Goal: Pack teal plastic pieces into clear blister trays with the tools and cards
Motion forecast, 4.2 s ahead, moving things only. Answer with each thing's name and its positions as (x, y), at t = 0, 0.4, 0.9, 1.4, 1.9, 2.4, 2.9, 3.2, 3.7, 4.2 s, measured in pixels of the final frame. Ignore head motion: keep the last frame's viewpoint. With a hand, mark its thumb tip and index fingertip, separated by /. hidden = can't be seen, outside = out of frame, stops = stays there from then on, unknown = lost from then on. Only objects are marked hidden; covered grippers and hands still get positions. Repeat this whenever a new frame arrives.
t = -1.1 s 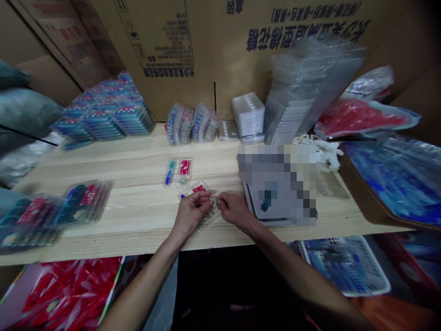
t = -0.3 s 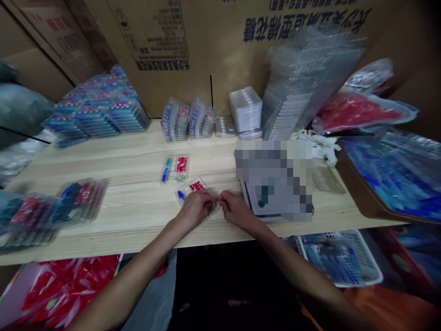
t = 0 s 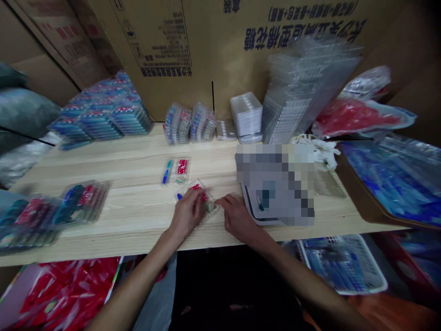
clear blister tray with blue tool and red card: (176, 170) (176, 170) (176, 170) (156, 187) (151, 189) stops
clear blister tray with blue tool and red card: (198, 200) (196, 200) (206, 186) (187, 192) (200, 190) stops
stack of filled blister trays: (177, 124) (177, 124) (177, 124) (177, 124) (174, 128) (169, 132) (162, 137) (161, 133) (164, 142) (164, 142)
left hand: (200, 199)/(207, 194) (196, 230)/(202, 223) (189, 188)/(194, 177) (160, 195)/(159, 186) (174, 102)/(164, 103) unknown
right hand: (227, 212)/(214, 205) (220, 215)/(213, 215) (213, 203)/(205, 184) (189, 214)/(184, 191) (199, 141)/(194, 132) (187, 143)/(182, 140) (160, 127)/(161, 129) (165, 126)/(166, 120) (202, 152)/(199, 146) (222, 139)/(226, 129)

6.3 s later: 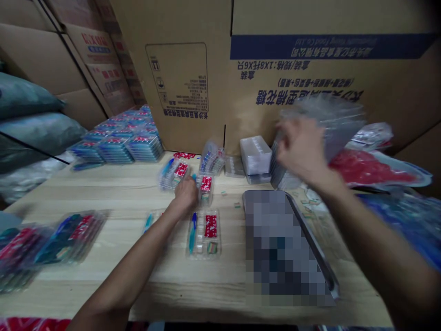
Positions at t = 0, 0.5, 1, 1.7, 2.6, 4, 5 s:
clear blister tray with blue tool and red card: (203, 188) (205, 198) (218, 228) (213, 237) stops
small teal plastic piece: hidden hidden hidden (218, 241) (213, 239) hidden (218, 254)
left hand: (194, 189)/(192, 182) (204, 200)/(200, 194) unknown
right hand: (281, 144)/(272, 133) (222, 220)/(211, 210) (240, 258)/(225, 248) (223, 238)/(219, 241) (223, 238)/(216, 233) (239, 208)/(235, 199) (234, 262)/(223, 257)

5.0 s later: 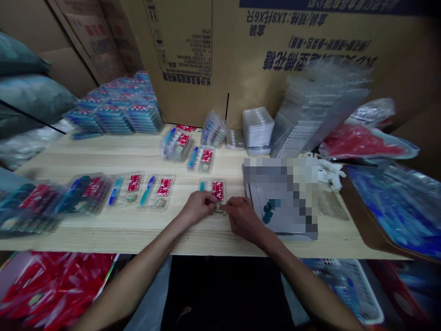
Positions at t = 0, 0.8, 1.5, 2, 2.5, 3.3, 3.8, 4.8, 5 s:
clear blister tray with blue tool and red card: (213, 195) (211, 194) (180, 187) (184, 183) stops
clear blister tray with blue tool and red card: (202, 158) (202, 158) (209, 160) (226, 169) (223, 161) (217, 210) (216, 205) (221, 204) (221, 204)
small teal plastic piece: (218, 207) hidden hidden hidden hidden (194, 193) stops
small teal plastic piece: hidden hidden hidden hidden hidden (227, 224) (223, 220) (221, 206) (220, 208)
left hand: (212, 206)/(217, 203) (219, 218)/(226, 211) (177, 211)/(190, 201) (214, 170)/(215, 168) (215, 163)/(210, 156) (224, 227)/(212, 213) (210, 223)/(201, 204) (223, 210)/(222, 200) (221, 210)/(221, 201)
right hand: (232, 215)/(222, 212) (239, 207)/(229, 202) (222, 177)/(214, 168) unknown

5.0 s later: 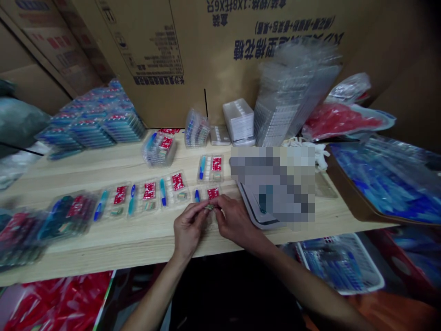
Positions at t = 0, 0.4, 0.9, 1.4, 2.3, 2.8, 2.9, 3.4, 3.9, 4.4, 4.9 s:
small teal plastic piece: (209, 207) (218, 216) stops
small teal plastic piece: hidden hidden hidden hidden hidden (209, 170) (209, 168) (209, 159) (208, 160) (208, 164) (207, 165)
left hand: (207, 209)/(208, 201) (213, 213)/(215, 206) (214, 215)/(222, 217) (202, 187)/(213, 179) (202, 181)/(208, 178) (202, 182)/(208, 181) (202, 183)/(207, 182) (210, 160)/(209, 155) (208, 164)/(209, 154) (207, 166)/(207, 157) (208, 162)/(206, 157)
right hand: (219, 209)/(210, 204) (238, 220)/(223, 215) (235, 207)/(222, 202) (220, 180)/(217, 175) (216, 173)/(215, 170) (216, 175)/(213, 173) (215, 172)/(214, 172) (211, 159)/(213, 162) (208, 158)/(211, 162) (210, 162)/(211, 166) (212, 167)/(206, 166)

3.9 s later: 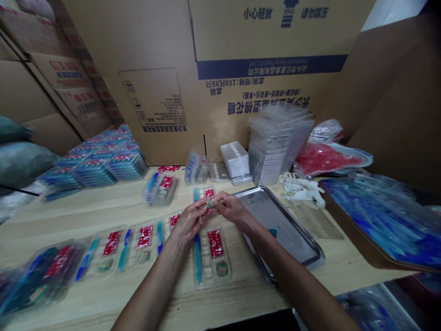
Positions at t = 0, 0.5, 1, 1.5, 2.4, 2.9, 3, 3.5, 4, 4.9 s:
small teal plastic piece: (211, 204) (210, 207) (209, 207) (210, 203) (203, 206) (204, 206) (206, 205) (208, 203) (202, 198) hidden
left hand: (211, 208)/(211, 197) (210, 211)/(210, 200) (211, 205)/(208, 199) (210, 204)/(206, 199) (203, 209)/(197, 202) (203, 208)/(199, 203) (204, 206)/(201, 202) (210, 203)/(207, 199) (210, 199)/(208, 197) (207, 210)/(214, 209)
right hand: (211, 202)/(214, 206) (213, 205)/(213, 209) (215, 208)/(208, 208) (212, 206)/(211, 203) (209, 211)/(207, 207) (210, 212)/(207, 207) (212, 210)/(208, 206) (217, 206)/(209, 201) (226, 210)/(218, 200) (226, 217)/(217, 211)

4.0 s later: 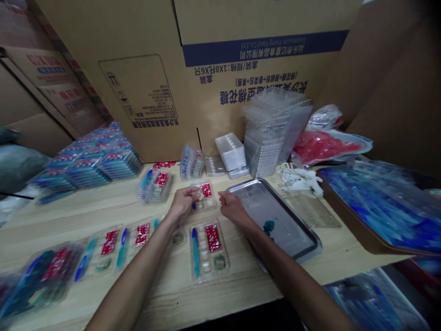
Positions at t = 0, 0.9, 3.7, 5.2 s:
small teal plastic piece: (197, 194) hidden (219, 197) (219, 197)
small teal plastic piece: hidden hidden (197, 212) (176, 207)
left hand: (206, 195)/(203, 193) (203, 205)/(211, 204) (190, 215)/(193, 218) (176, 207)/(182, 202)
right hand: (222, 205)/(215, 196) (223, 212)/(214, 206) unknown

